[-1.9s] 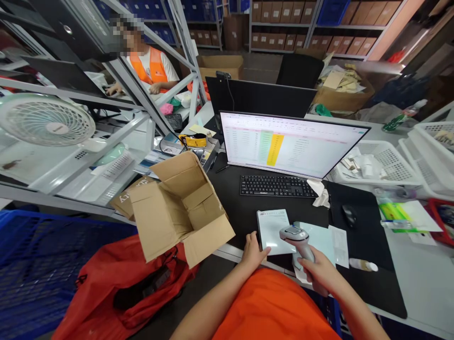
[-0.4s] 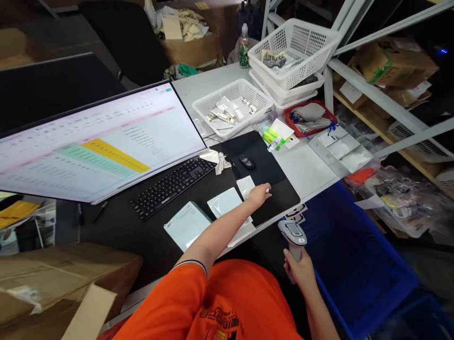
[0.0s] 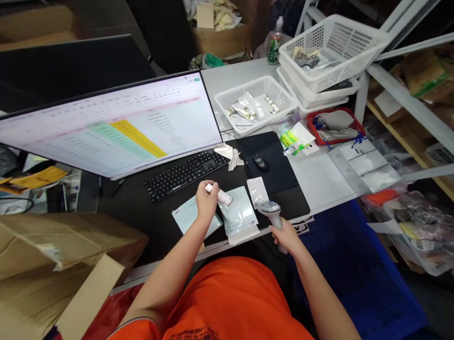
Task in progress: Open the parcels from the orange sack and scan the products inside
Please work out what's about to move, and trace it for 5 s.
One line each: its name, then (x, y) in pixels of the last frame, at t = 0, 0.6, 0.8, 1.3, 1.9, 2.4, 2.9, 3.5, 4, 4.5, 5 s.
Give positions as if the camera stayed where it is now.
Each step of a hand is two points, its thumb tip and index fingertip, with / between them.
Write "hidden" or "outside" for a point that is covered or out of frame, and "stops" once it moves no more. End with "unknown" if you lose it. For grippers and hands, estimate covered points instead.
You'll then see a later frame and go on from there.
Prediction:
grey barcode scanner: (272, 213) (266, 221) (258, 222) (256, 220) (245, 225) (274, 194) (292, 187) stops
small white bottle: (221, 195) (220, 206) (219, 210) (209, 214) (201, 217) (203, 217) (204, 224) (201, 217) (215, 214) (220, 207) (217, 215)
left hand: (217, 184)/(215, 185) (216, 195)/(213, 196) (215, 199)/(214, 196) (206, 206)/(204, 203) (197, 209)/(196, 207) (198, 210)/(196, 207) (203, 215)/(200, 209) (203, 218)/(196, 208) (214, 212)/(212, 204) (218, 205)/(214, 203) (162, 201)/(157, 195)
right hand: (270, 227)/(272, 224) (255, 240)/(260, 236) (249, 244)/(253, 238) (244, 243)/(252, 240) (235, 250)/(240, 244) (264, 211)/(275, 203) (273, 190)/(294, 174) (257, 166)/(258, 158) stops

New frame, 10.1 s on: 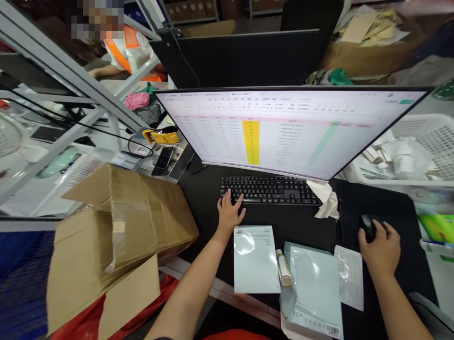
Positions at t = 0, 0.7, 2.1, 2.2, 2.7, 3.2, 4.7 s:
small white sachet: (349, 277) (349, 277) (349, 277) (349, 277) (349, 277) (346, 264) hidden
left hand: (243, 209)/(240, 195) (239, 205)/(239, 196) (233, 209)/(232, 198) (234, 210)/(232, 198) (224, 208)/(220, 201) (232, 260)/(224, 245) (236, 261)/(234, 255)
right hand: (361, 229)/(373, 219) (361, 229)/(371, 220) (356, 231)/(363, 219) (355, 231)/(362, 218) (354, 231)/(364, 217) (341, 273)/(363, 269) (364, 208)/(366, 205)

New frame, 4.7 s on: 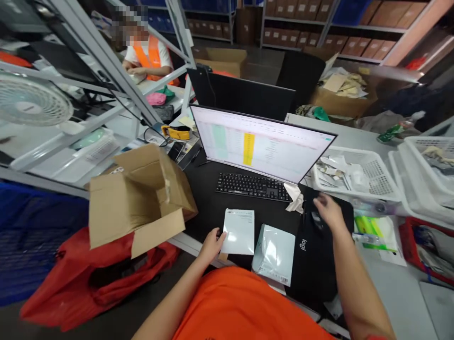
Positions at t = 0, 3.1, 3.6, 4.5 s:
open cardboard box: (142, 196) (142, 196) (149, 204) outside
left hand: (224, 231)/(222, 229) outside (115, 231)/(119, 226) outside
right hand: (313, 201)/(316, 200) (150, 275)/(152, 274) (210, 289)/(215, 268) outside

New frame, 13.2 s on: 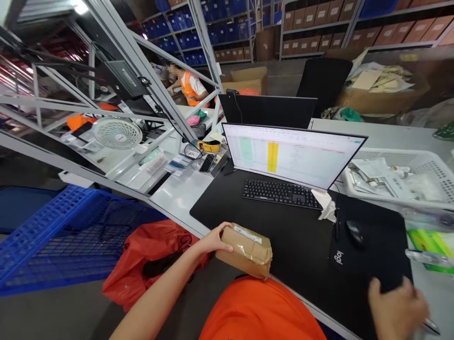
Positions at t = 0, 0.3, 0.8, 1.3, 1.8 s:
grey barcode scanner: (428, 326) (405, 298) stops
small taped cardboard parcel: (245, 249) (246, 235) (248, 229) (246, 229) (239, 228)
left hand: (232, 250)/(231, 228) (235, 228)/(233, 215) (254, 240)/(250, 227) (256, 242)/(249, 226) (239, 241)/(238, 227)
right hand: (371, 279)/(401, 276) (344, 232)/(354, 225) (350, 234)/(355, 225) (345, 230)/(354, 225) (335, 224)/(337, 223)

